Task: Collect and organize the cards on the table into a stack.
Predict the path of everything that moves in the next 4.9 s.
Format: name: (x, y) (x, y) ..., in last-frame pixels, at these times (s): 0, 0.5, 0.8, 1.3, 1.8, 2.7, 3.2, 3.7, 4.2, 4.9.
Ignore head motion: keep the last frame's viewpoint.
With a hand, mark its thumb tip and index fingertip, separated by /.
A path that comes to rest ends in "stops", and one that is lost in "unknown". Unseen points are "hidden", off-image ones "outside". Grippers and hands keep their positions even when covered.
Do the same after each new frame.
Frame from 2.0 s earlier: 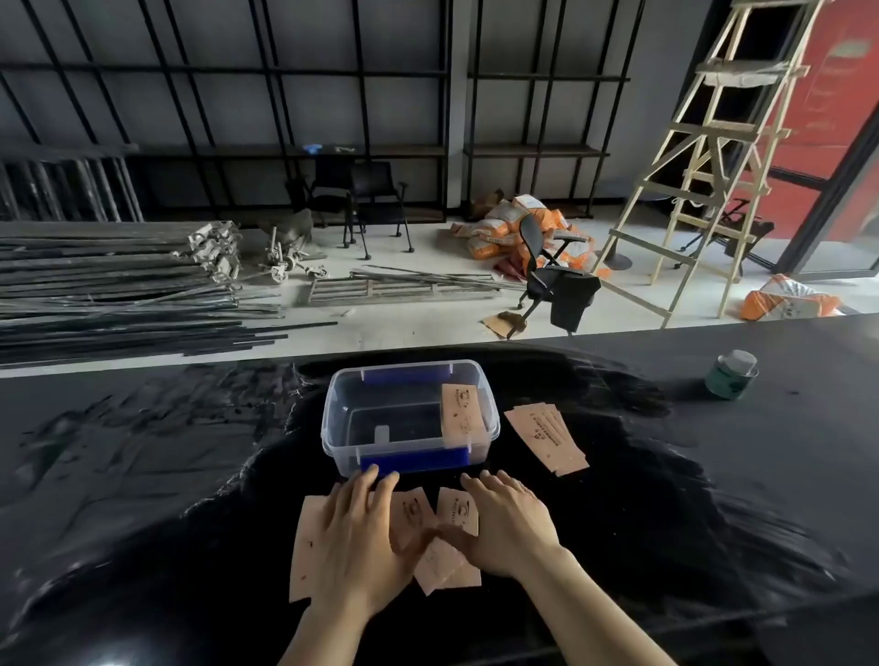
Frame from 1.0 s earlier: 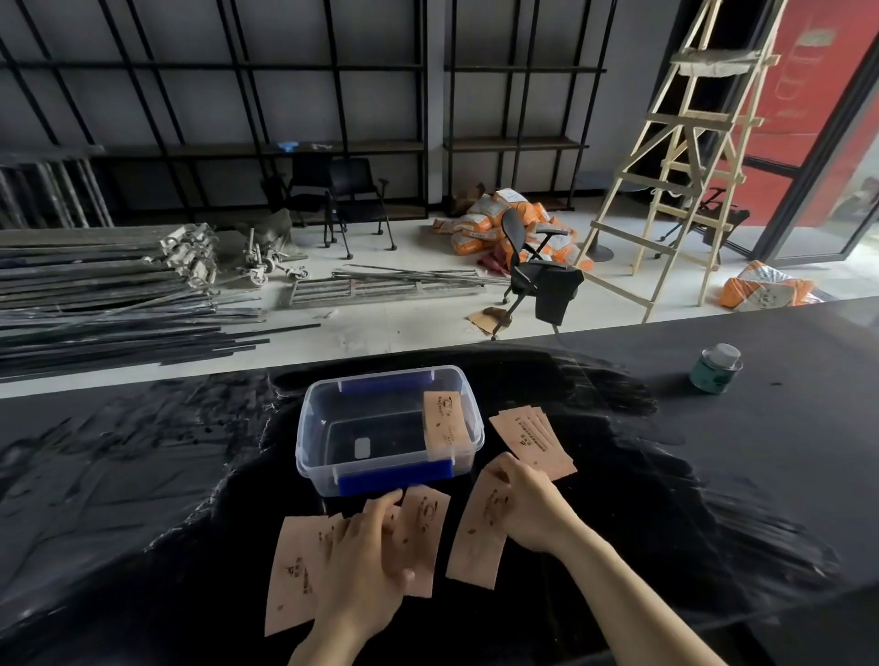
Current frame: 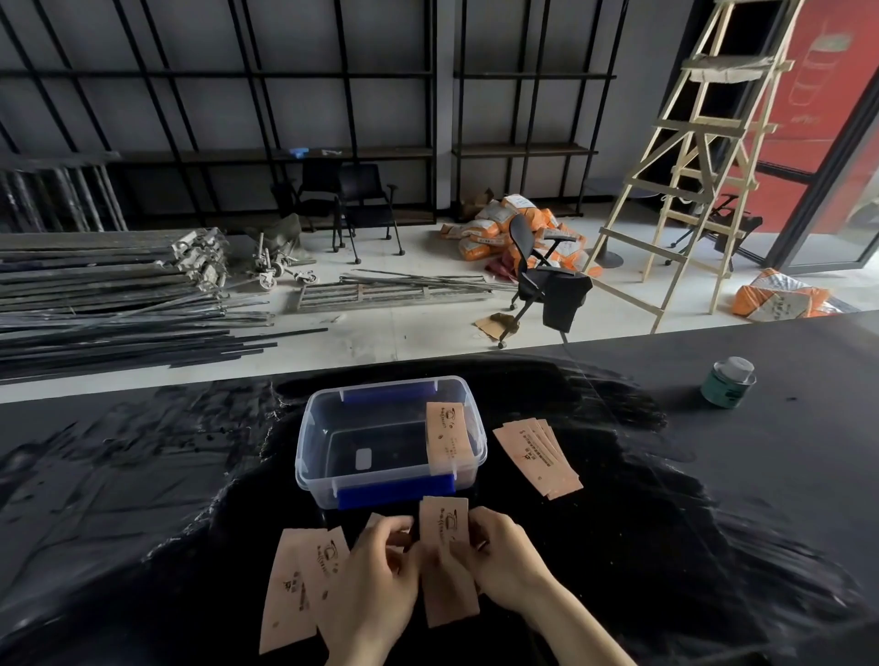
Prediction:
stack of brown cards: (448, 560) (440, 561) (437, 562) (424, 554) (402, 565) (368, 571) (372, 573) (355, 563) (472, 548) (542, 453)
brown printed card: (375, 523) (381, 579) (382, 571) hidden hidden hidden hidden hidden hidden hidden
brown printed card: (327, 570) (327, 570) (327, 570) (327, 570) (301, 617) (280, 599) hidden hidden hidden hidden
left hand: (423, 543)/(416, 520) (381, 570)/(363, 515) (374, 522)/(367, 528) (392, 519)/(397, 514) (354, 578)/(293, 535) (314, 537)/(314, 524) (295, 578)/(275, 537) (349, 548)/(326, 526) (477, 541)/(445, 522) (542, 457)/(507, 441)
right hand: (451, 541)/(450, 534) (451, 541)/(447, 531) (447, 541)/(443, 532) (436, 531)/(428, 530) (412, 541)/(405, 529) (381, 545)/(373, 544) (382, 546)/(380, 534) (367, 540)/(365, 538) (490, 548)/(474, 523) (561, 455)/(556, 438)

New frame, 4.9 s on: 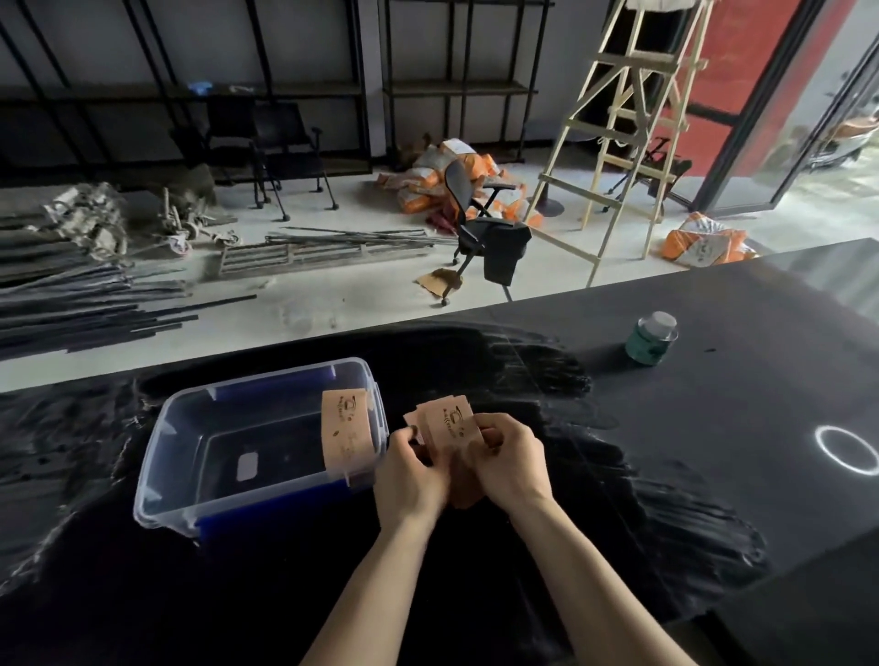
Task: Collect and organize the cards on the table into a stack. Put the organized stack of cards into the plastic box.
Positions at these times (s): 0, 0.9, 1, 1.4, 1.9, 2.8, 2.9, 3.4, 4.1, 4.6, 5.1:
stack of brown cards: (450, 442) (471, 447) (473, 444) (484, 458) (483, 448) (474, 446) (481, 454) (460, 490) (456, 489) (460, 492) (471, 492)
left hand: (452, 446)/(416, 429) (472, 450)/(446, 424) (472, 455)/(457, 418) (448, 421)/(479, 423) (447, 427)/(462, 439) (445, 420)/(478, 442) (452, 445)/(468, 453) (442, 518)/(448, 462) (404, 448)/(421, 442) (410, 453)/(429, 451) (457, 508)/(475, 453)
right hand: (473, 441)/(469, 421) (475, 449)/(467, 427) (482, 453)/(476, 424) (531, 422)/(472, 425) (523, 421)/(464, 440) (534, 416)/(473, 437) (543, 418)/(479, 427) (532, 421)/(497, 419) (506, 439)/(484, 464) (510, 443)/(487, 465) (511, 444)/(489, 471)

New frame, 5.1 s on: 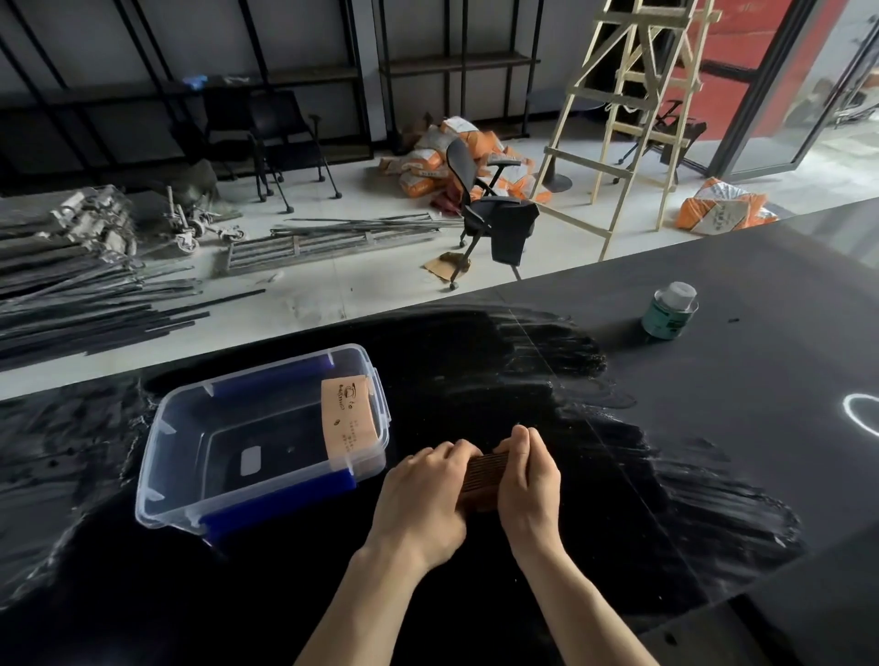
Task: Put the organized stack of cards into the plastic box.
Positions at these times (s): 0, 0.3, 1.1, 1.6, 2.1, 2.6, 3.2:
stack of brown cards: (482, 481) (466, 445) (295, 386) (272, 420) (305, 459) (300, 461) (307, 460)
left hand: (468, 498)/(484, 440) (476, 464)/(452, 417) (289, 375)/(290, 374) (267, 410)/(247, 422) (297, 457)/(273, 451) (294, 447)/(279, 456) (288, 474)/(293, 454)
right hand: (523, 429)/(500, 458) (495, 419)/(486, 404) (342, 374)/(355, 354) (377, 413)/(363, 392) (366, 434)/(378, 373) (301, 443)/(345, 376) (292, 448)/(340, 394)

